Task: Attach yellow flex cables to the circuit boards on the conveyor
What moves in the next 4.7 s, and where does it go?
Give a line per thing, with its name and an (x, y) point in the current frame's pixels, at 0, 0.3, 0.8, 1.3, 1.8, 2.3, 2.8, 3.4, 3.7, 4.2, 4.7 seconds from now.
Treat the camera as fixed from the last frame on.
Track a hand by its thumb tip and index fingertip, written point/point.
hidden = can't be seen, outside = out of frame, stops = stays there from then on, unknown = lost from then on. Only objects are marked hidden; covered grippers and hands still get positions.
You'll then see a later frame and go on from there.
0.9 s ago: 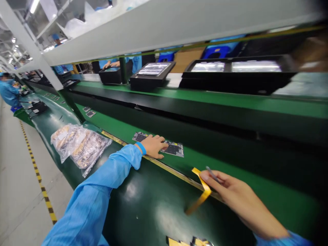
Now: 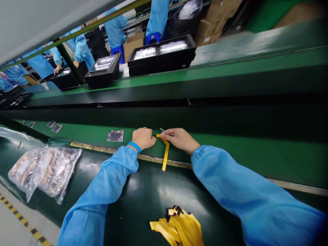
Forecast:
thin gray hand tool: (165, 131) (166, 132) (166, 134) (170, 134) (173, 135) (179, 135) (186, 136) (195, 139) (194, 173) (176, 221) (178, 221)
yellow flex cable: (167, 148) (170, 148) (173, 150) (179, 151) (187, 152) (193, 154) (204, 156) (215, 163) (221, 160) stops
small circuit board: hidden hidden (153, 136) (157, 136) (161, 136) (165, 136) (170, 138) (178, 138) (187, 145) stops
left hand: (152, 137)/(150, 138) (153, 137)/(151, 136) (148, 141)/(151, 141) (154, 146)/(156, 143) (162, 150)/(162, 145) (180, 156)/(173, 140) (189, 158)/(178, 141) (188, 158)/(185, 144) (159, 168)/(158, 164) (153, 196)/(150, 193) (159, 199)/(157, 196)
right hand: (158, 135)/(160, 138) (159, 135)/(161, 138) (159, 137)/(161, 138) (164, 138)/(165, 139) (169, 137)/(169, 140) (174, 137)/(175, 141) (180, 134)/(178, 137) (187, 139)/(187, 140) (185, 173)/(186, 174) (174, 222)/(173, 221) (173, 218)/(171, 222)

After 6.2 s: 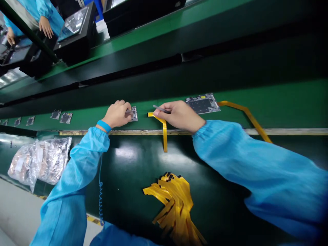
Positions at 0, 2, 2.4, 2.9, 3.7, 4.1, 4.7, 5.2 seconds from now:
thin gray hand tool: (161, 109) (164, 107) (168, 106) (173, 106) (182, 105) (188, 104) (199, 102) (177, 167)
yellow flex cable: (165, 125) (179, 123) (182, 123) (189, 123) (199, 122) (219, 129) stops
small circuit board: (130, 114) (150, 112) (152, 111) (158, 111) (165, 110) (170, 110) (181, 110) (174, 121)
left hand: (128, 117)/(129, 111) (152, 127)/(151, 119) (156, 128)/(155, 119) (161, 128)/(160, 119) (185, 128)/(174, 112) (193, 128)/(178, 111) (180, 125)/(176, 115) (147, 143)/(146, 144)
right hand: (150, 113)/(154, 116) (157, 111)/(161, 113) (164, 110)/(165, 114) (170, 109)/(171, 114) (178, 109)/(177, 112) (180, 106)/(179, 108) (191, 103)/(194, 105) (168, 168)/(171, 173)

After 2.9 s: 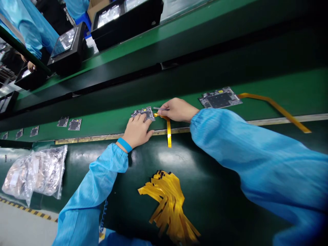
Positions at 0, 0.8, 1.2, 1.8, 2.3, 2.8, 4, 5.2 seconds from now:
thin gray hand tool: (160, 109) (168, 108) (173, 107) (181, 105) (167, 165) (164, 178) (130, 122) (127, 116)
yellow flex cable: (169, 124) (179, 122) (197, 127) (203, 130) stops
yellow flex cable: hidden hidden hidden hidden hidden (140, 197) (122, 140) (124, 130)
small circuit board: (143, 115) (150, 114) (155, 113) (163, 114) (159, 126) stops
small circuit board: (75, 124) (75, 124) (75, 124) (75, 124) (75, 124) (75, 124) (95, 124) (99, 125)
left hand: (152, 130)/(150, 122) (172, 129)/(161, 114) (179, 128)/(165, 113) (167, 126)/(163, 117) (139, 145)/(139, 147) (143, 146)/(143, 148) (107, 125)/(107, 126) (111, 128)/(113, 126)
right hand: (158, 112)/(159, 117) (164, 111)/(165, 114) (166, 109)/(165, 110) (175, 105)/(178, 107) (158, 167)/(163, 172) (153, 182)/(163, 186) (121, 129)/(127, 128) (121, 121)/(124, 120)

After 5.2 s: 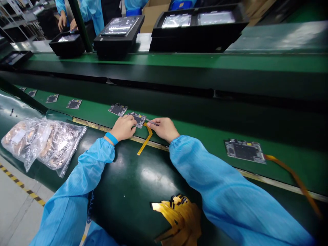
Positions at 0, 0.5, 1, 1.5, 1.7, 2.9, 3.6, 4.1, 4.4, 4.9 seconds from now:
thin gray hand tool: (152, 122) (156, 124) (160, 124) (164, 125) (168, 124) (179, 180) (187, 204) (187, 176) (188, 150) (188, 134)
yellow flex cable: (150, 135) (154, 137) (158, 137) (163, 138) (165, 141) (189, 148) stops
yellow flex cable: hidden hidden hidden hidden hidden hidden (182, 216) (176, 189) (179, 164) (179, 148)
small circuit board: (137, 120) (141, 121) (144, 122) (148, 123) (150, 124) (213, 131) stops
small circuit board: (118, 109) (118, 109) (118, 109) (118, 109) (118, 109) (118, 109) (118, 109) (118, 109) (118, 109) (158, 118)
left hand: (134, 127)/(135, 126) (138, 129)/(139, 127) (147, 134)/(147, 129) (159, 142)/(155, 128) (161, 143)/(157, 129) (145, 152)/(143, 149) (158, 181)/(156, 177) (167, 173)/(163, 177) (156, 139)/(157, 143) (148, 123)/(160, 114)
right hand: (144, 124)/(147, 125) (147, 126)/(150, 127) (151, 126)/(154, 127) (157, 127)/(157, 128) (161, 123)/(160, 126) (173, 179)/(173, 183) (174, 203)/(176, 206) (171, 174)/(172, 180) (174, 149)/(171, 150) (175, 133)/(175, 132)

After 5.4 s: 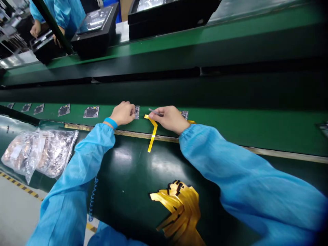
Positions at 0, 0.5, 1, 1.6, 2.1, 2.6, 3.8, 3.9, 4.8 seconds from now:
thin gray hand tool: (155, 112) (157, 109) (157, 109) (161, 110) (165, 110) (169, 109) (181, 114) (183, 113) (184, 196)
yellow flex cable: (155, 128) (158, 124) (160, 124) (165, 125) (170, 126) (175, 126) (190, 131) (191, 130) (243, 132)
small circuit board: (133, 112) (137, 112) (141, 112) (144, 112) (147, 112) (153, 113) (163, 113) (164, 113) (205, 117)
left hand: (132, 115)/(133, 114) (142, 114)/(142, 115) (139, 115)/(141, 117) (140, 124)/(145, 120) (144, 125)/(149, 122) (152, 127)/(155, 122) (180, 132)/(173, 118) (182, 132)/(174, 118) (158, 169)/(154, 164)
right hand: (148, 116)/(149, 118) (151, 113)/(151, 114) (152, 112)/(152, 114) (156, 114)/(156, 115) (160, 114)/(160, 116) (164, 113)/(165, 116) (175, 115)/(176, 116) (177, 114)/(178, 117) (181, 194)/(183, 196)

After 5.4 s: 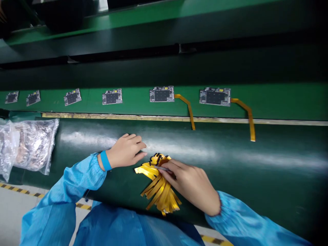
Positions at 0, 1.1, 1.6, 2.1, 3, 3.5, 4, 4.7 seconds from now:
thin gray hand tool: (164, 169) (155, 169) (159, 151) (166, 104) (163, 92) (159, 94) (164, 93) (169, 93)
yellow flex cable: (163, 175) (150, 172) (156, 166) (162, 121) (164, 110) (161, 111) (166, 111) (172, 111)
small circuit board: (112, 97) (112, 97) (112, 97) (132, 94) (139, 96) (142, 97) (145, 97) (150, 97)
left hand: (146, 154)/(143, 150) (138, 172)/(135, 172) (136, 145)/(137, 148) (136, 100)/(135, 102) (140, 99)/(138, 100) (140, 107)/(143, 103) (145, 110)/(148, 104) (160, 116)/(161, 100)
right hand: (161, 166)/(162, 170) (151, 167)/(150, 171) (145, 152)/(145, 154) (154, 105)/(157, 113) (153, 97)/(155, 100) (153, 98)/(153, 100) (158, 97)/(157, 100) (163, 97)/(162, 100)

